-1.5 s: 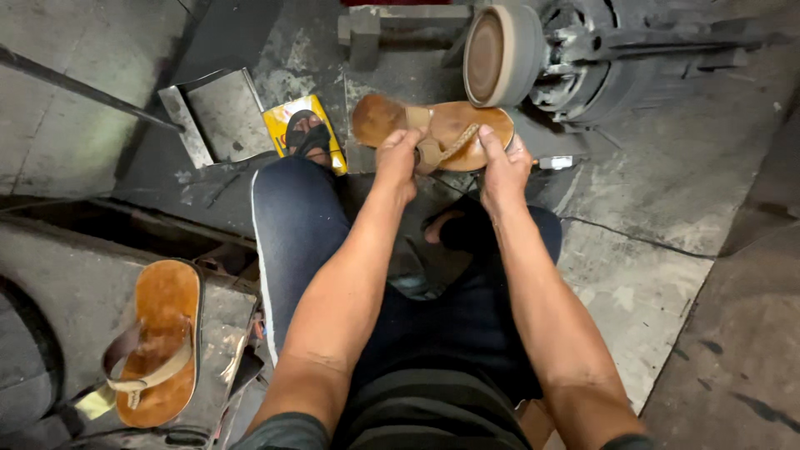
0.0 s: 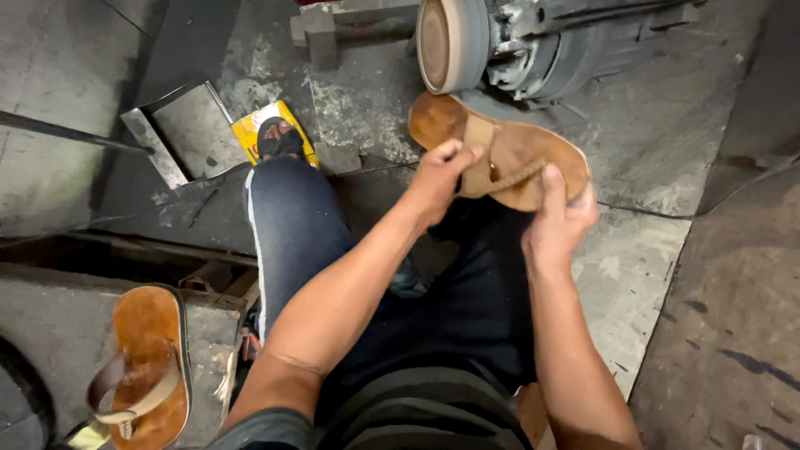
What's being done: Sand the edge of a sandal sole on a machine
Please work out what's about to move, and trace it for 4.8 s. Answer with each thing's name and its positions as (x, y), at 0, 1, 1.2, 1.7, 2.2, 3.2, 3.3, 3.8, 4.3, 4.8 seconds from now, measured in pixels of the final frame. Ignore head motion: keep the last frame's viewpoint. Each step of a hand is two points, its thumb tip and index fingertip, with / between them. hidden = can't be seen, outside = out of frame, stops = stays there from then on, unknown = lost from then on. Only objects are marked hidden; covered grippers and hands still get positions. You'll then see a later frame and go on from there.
brown sandal with yellow sole: (499, 153) (411, 143) (416, 139) (438, 130) (487, 155) (449, 157) (448, 164) (439, 184) (448, 174) (440, 179)
left hand: (479, 149)/(471, 158) (399, 149)/(402, 162) (403, 147)/(406, 153) (424, 121)/(426, 120) (469, 146)/(469, 144) (434, 151)/(428, 160) (435, 158)/(428, 167) (430, 178)/(426, 172) (437, 163)/(432, 124) (427, 166)/(422, 123)
right hand: (547, 165)/(564, 161) (427, 119)/(437, 121) (434, 118)/(446, 118) (461, 123)/(469, 122) (516, 170)/(534, 165) (426, 116)/(431, 112) (422, 127)/(428, 116) (441, 149)/(448, 123) (422, 129)/(432, 110) (415, 141)/(419, 131)

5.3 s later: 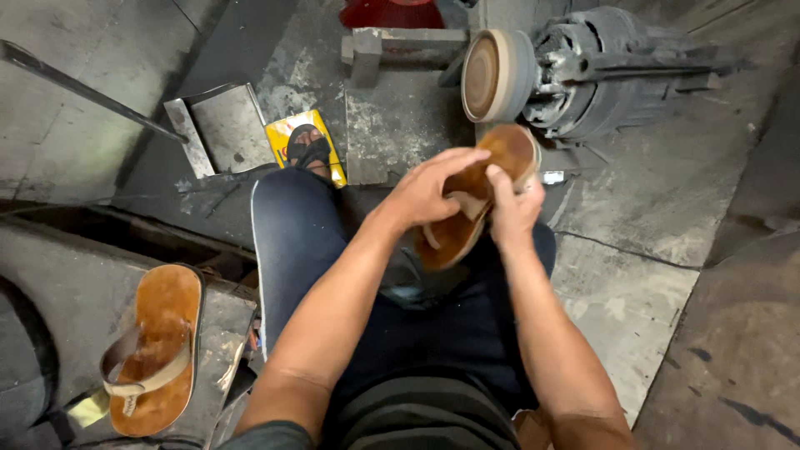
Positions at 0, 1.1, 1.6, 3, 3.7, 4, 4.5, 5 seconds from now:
brown sandal with yellow sole: (476, 195) (423, 152) (444, 146) (469, 190) (462, 172) (466, 162) (466, 152) (481, 163)
left hand: (462, 202)/(493, 147) (414, 171)/(417, 164) (442, 160)/(443, 162) (474, 192)/(462, 162) (460, 191)/(455, 160) (454, 187)/(452, 154) (459, 178)/(469, 146) (447, 147)/(427, 149)
right hand: (486, 170)/(501, 155) (449, 138)/(458, 141) (482, 150)/(494, 151) (469, 143)/(479, 159) (468, 149)/(476, 160) (471, 153)/(479, 159) (483, 153)/(491, 150) (511, 186)/(530, 173)

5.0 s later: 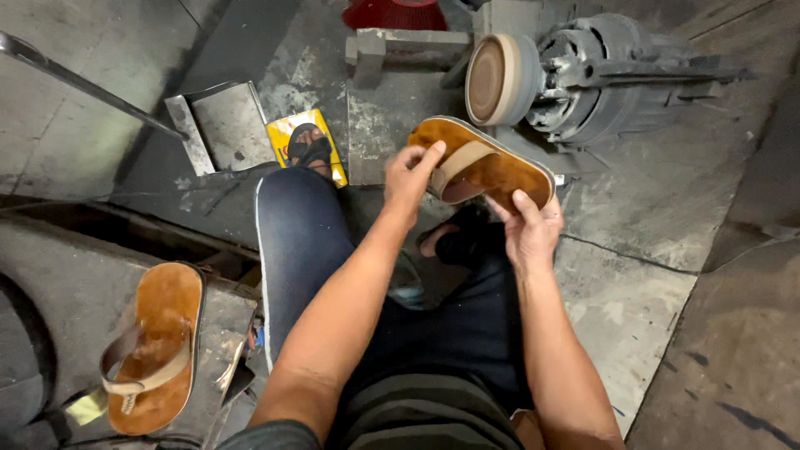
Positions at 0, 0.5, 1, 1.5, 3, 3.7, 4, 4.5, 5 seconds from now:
brown sandal with yellow sole: (481, 166) (446, 158) (427, 140) (474, 154) (446, 157) (507, 182) (510, 209) (468, 196) (459, 182)
left hand: (448, 150)/(428, 152) (447, 159)/(436, 174) (418, 141)/(414, 160) (462, 157)/(455, 175) (435, 160)/(433, 176) (494, 178)/(483, 192) (510, 208)/(490, 217) (471, 196)/(459, 192) (461, 170)/(449, 173)
right hand: (512, 190)/(530, 177) (503, 170)/(507, 159) (475, 142)/(484, 137) (521, 156)/(529, 152) (474, 147)/(483, 148) (531, 201)/(547, 197) (531, 260)/(550, 250) (470, 173)/(474, 149) (462, 165)/(467, 149)

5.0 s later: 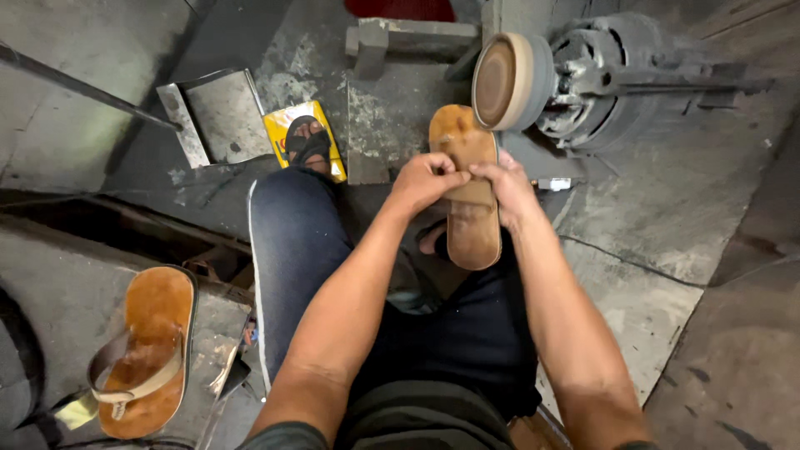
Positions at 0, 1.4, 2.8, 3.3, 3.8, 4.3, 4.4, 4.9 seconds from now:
brown sandal with yellow sole: (466, 186) (490, 204) (429, 169) (461, 175) (464, 179) (475, 186) (478, 185) (468, 172)
left hand: (469, 175)/(456, 177) (464, 181)/(469, 149) (436, 194)/(456, 146) (460, 207)/(490, 161) (477, 184)/(460, 136) (465, 213)/(469, 159) (467, 216)/(475, 165) (461, 204)/(478, 168)
right hand: (470, 168)/(475, 151) (477, 179)/(481, 166) (456, 166)/(466, 156) (487, 178)/(505, 166) (462, 139)/(476, 155) (472, 169)/(480, 183) (475, 177)/(483, 182) (476, 171)/(481, 175)

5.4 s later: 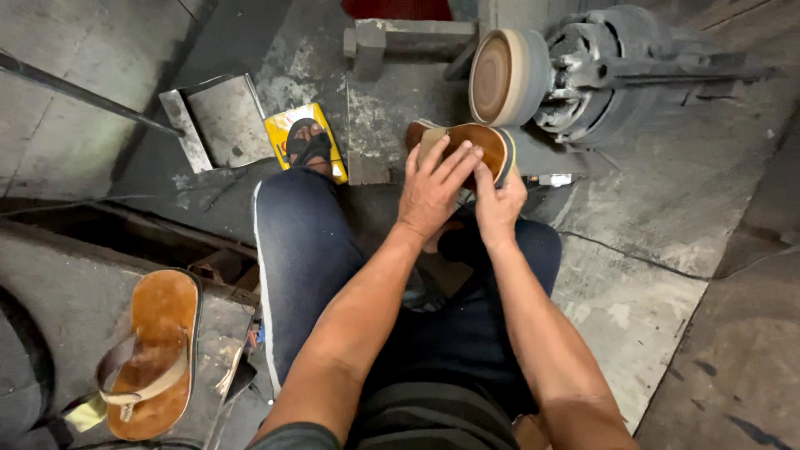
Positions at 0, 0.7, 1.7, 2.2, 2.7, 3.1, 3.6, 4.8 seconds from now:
brown sandal with yellow sole: (460, 151) (438, 177) (457, 158) (482, 152) (519, 163) (519, 175) (486, 154) (488, 152)
left hand: (458, 176)/(480, 149) (401, 167)/(385, 144) (397, 151)/(405, 163) (418, 138)/(424, 147) (455, 143)/(464, 154) (463, 143)/(469, 152) (443, 146)/(447, 154) (444, 144)/(451, 151)
right hand: (478, 163)/(484, 156) (495, 191)/(527, 182) (493, 152)/(506, 154) (521, 147)/(529, 152) (554, 162)/(564, 167) (555, 180)/(564, 189) (520, 148)/(529, 161) (518, 150)/(528, 160)

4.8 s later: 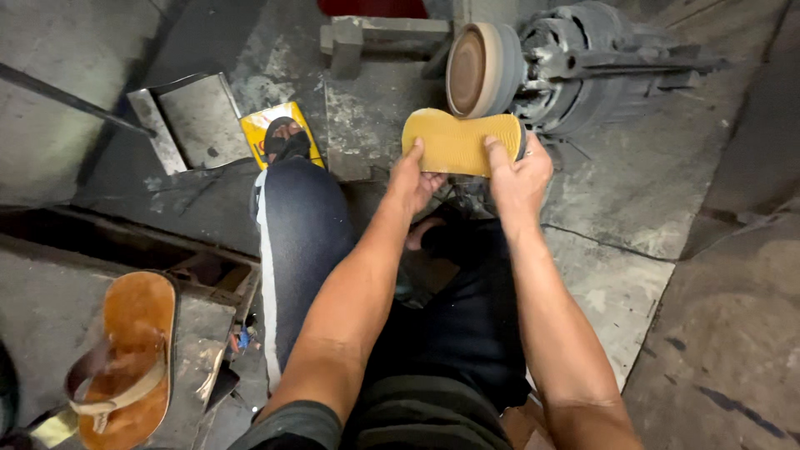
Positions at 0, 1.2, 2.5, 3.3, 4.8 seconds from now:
brown sandal with yellow sole: (462, 143) (473, 186) (440, 187) (440, 168) (455, 157)
left hand: (420, 137)/(427, 145) (441, 138)/(441, 137) (442, 134)/(434, 136) (459, 170)/(433, 129) (424, 179)/(422, 127)
right hand: (491, 138)/(501, 148) (483, 227)/(509, 212) (432, 142)/(436, 139) (455, 135)/(462, 137) (482, 165)/(498, 157)

